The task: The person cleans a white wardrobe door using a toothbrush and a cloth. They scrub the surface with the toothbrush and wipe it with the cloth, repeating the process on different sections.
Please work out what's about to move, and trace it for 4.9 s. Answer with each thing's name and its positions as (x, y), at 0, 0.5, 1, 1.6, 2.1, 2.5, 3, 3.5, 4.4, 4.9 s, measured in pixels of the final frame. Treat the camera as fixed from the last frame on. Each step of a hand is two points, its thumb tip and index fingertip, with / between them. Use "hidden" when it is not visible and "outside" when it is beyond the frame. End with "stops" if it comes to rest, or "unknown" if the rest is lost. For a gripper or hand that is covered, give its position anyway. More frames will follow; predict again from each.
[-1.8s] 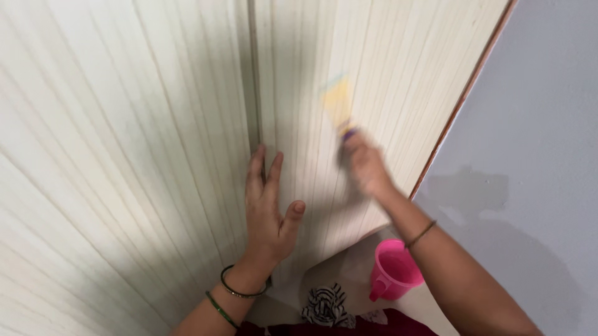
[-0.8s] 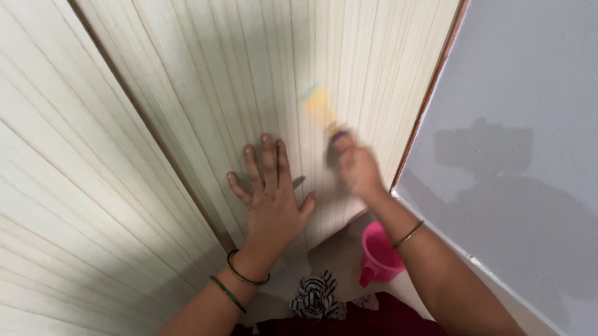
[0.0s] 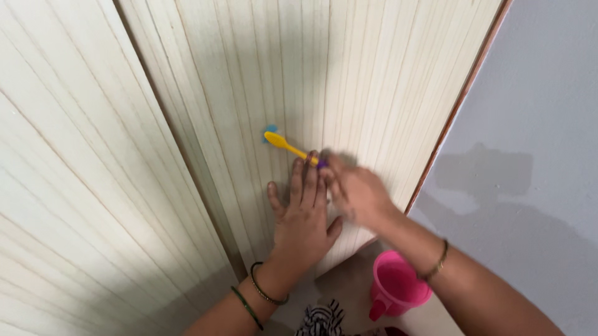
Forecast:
yellow toothbrush: (313, 160) (384, 94) (401, 103) (389, 133) (396, 140) (375, 133) (376, 132) (392, 120) (392, 112) (383, 115)
left hand: (341, 221)/(321, 167) (335, 215)/(322, 160) (341, 211)/(330, 157) (353, 207)/(340, 156) (360, 204)/(349, 154) (358, 200)/(353, 152) (367, 201)/(360, 152) (377, 199)/(367, 146) (379, 187)/(372, 130) (337, 160)/(358, 124)
right hand: (346, 164)/(335, 163) (373, 118)/(367, 118) (382, 117)/(372, 124) (385, 145)/(373, 151) (392, 146)/(383, 154) (379, 144)/(372, 147) (380, 151)/(372, 144) (391, 133)/(382, 132) (373, 142)/(366, 135) (384, 123)/(373, 134)

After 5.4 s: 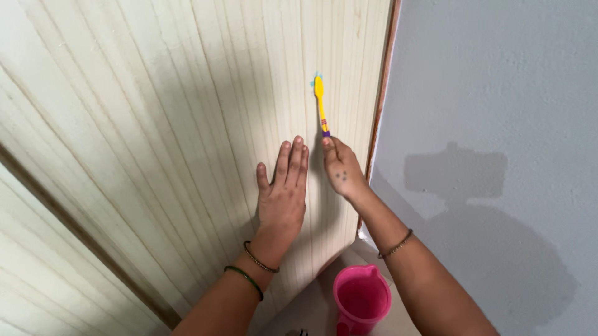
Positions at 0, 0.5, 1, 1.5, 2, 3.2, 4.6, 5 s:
yellow toothbrush: (324, 126) (327, 121) (321, 112) (328, 105) (349, 242) (333, 315) stops
black and white striped cloth: outside outside outside outside outside (234, 306) (121, 277) (99, 241)
left hand: (287, 181)/(301, 143) (284, 181)/(299, 144) (293, 180)/(301, 146) (291, 187)/(305, 149) (304, 259)/(306, 232) (230, 298)/(242, 308) (180, 230)/(111, 179) (161, 217)/(55, 163)
right hand: (338, 133)/(333, 136) (345, 124)/(341, 123) (330, 126)/(323, 130) (339, 112)/(333, 120) (339, 238)/(333, 245) outside/(274, 282) (93, 169)/(91, 114) (88, 168)/(54, 126)

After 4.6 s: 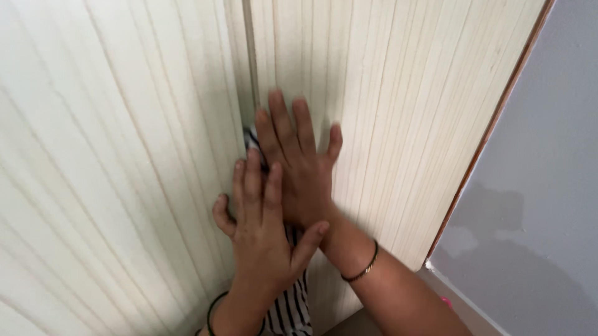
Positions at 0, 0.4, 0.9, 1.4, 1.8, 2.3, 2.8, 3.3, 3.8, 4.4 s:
black and white striped cloth: (285, 252) (281, 216) (297, 197) (324, 180) (327, 166) (335, 165) (343, 172) (372, 144) (381, 131) (375, 145)
left hand: (321, 219)/(271, 165) (322, 203)/(244, 145) (336, 206)/(269, 133) (371, 181)/(312, 114) (391, 176)/(343, 107) (400, 164)/(359, 99) (417, 204)/(382, 127) (432, 191)/(400, 117) (391, 175)/(400, 128) (428, 202)/(415, 142)
right hand: (248, 155)/(265, 107) (247, 154)/(241, 114) (254, 116)/(267, 62) (287, 83)/(312, 26) (298, 69)/(340, 13) (327, 40)/(358, 14) (389, 81)/(437, 60) (381, 33)/(409, 0) (422, 38)/(429, 21) (418, 99)/(446, 72)

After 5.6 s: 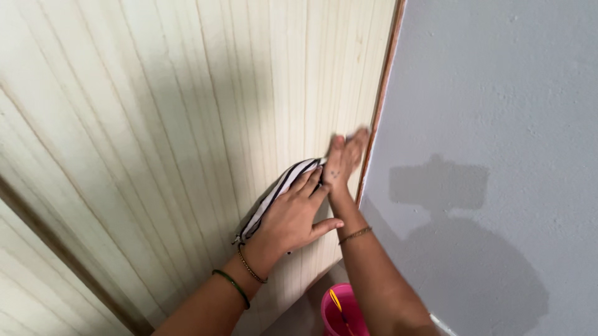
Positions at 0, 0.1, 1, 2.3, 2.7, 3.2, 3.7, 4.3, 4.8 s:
black and white striped cloth: (292, 179) (288, 176) (216, 216) (174, 246) (168, 195) (171, 218) (168, 246) (192, 208) (187, 170)
left hand: (344, 223)/(325, 181) (344, 219)/(321, 173) (242, 276)/(244, 265) (60, 266)/(51, 205) (38, 229)/(2, 144) outside (28, 217)/(16, 146) (53, 215)/(26, 148) (55, 235)/(40, 164)
right hand: (339, 135)/(365, 126) (329, 118)/(356, 95) (143, 239)/(141, 196) (102, 221)/(109, 171) (104, 117)/(112, 50) (85, 190)/(48, 160) (117, 186)/(122, 135) (159, 125)/(198, 71) (141, 42)/outside

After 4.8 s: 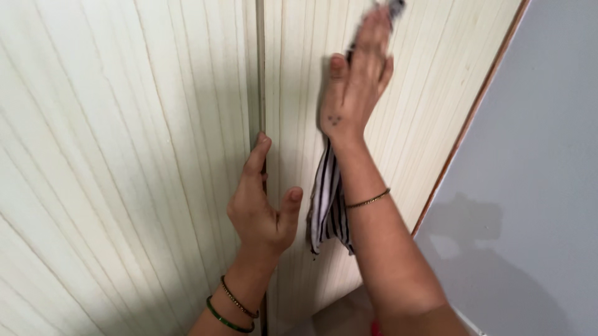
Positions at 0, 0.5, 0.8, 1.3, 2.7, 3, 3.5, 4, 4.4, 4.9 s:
black and white striped cloth: (334, 154) (340, 147) (352, 161) (379, 144) (414, 158) (407, 161) (413, 172) (401, 196) (394, 211) (389, 217)
left hand: (298, 185)/(263, 140) (301, 183)/(266, 144) (312, 181)/(277, 142) (344, 191)/(304, 143) (401, 173)/(376, 134) (416, 180)/(381, 141) (418, 171)/(382, 135) (417, 175)/(382, 140) (407, 191)/(378, 156) (411, 222)/(388, 182)
right hand: (333, 63)/(369, 14) (301, 61)/(324, 6) (355, 89)/(390, 61) (406, 62)/(430, 26) (451, 88)/(469, 67) (408, 105)/(417, 70) (401, 137)/(414, 109) unknown

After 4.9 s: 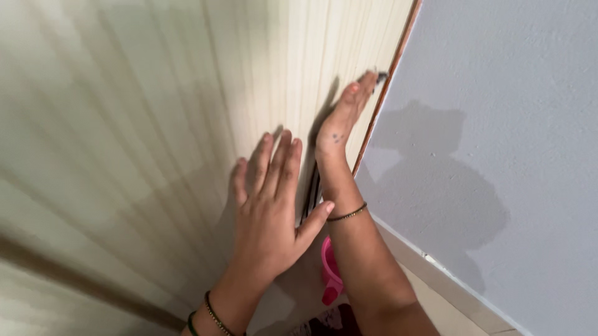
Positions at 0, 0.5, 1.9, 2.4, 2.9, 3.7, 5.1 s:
black and white striped cloth: (316, 182) (243, 155) (324, 283) (329, 279) (324, 278) (322, 261) (314, 257)
left hand: (326, 199)/(288, 141) (238, 242)/(218, 202) (324, 308)/(314, 287) (334, 316)/(327, 294) (328, 309)/(316, 286) (326, 275)/(316, 256) (315, 268)/(302, 243)
right hand: (356, 86)/(374, 75) (242, 147)/(251, 108) (324, 251)/(324, 256) (332, 228)/(328, 228) (330, 222)/(327, 236) (333, 212)/(334, 213) (336, 207)/(333, 208)

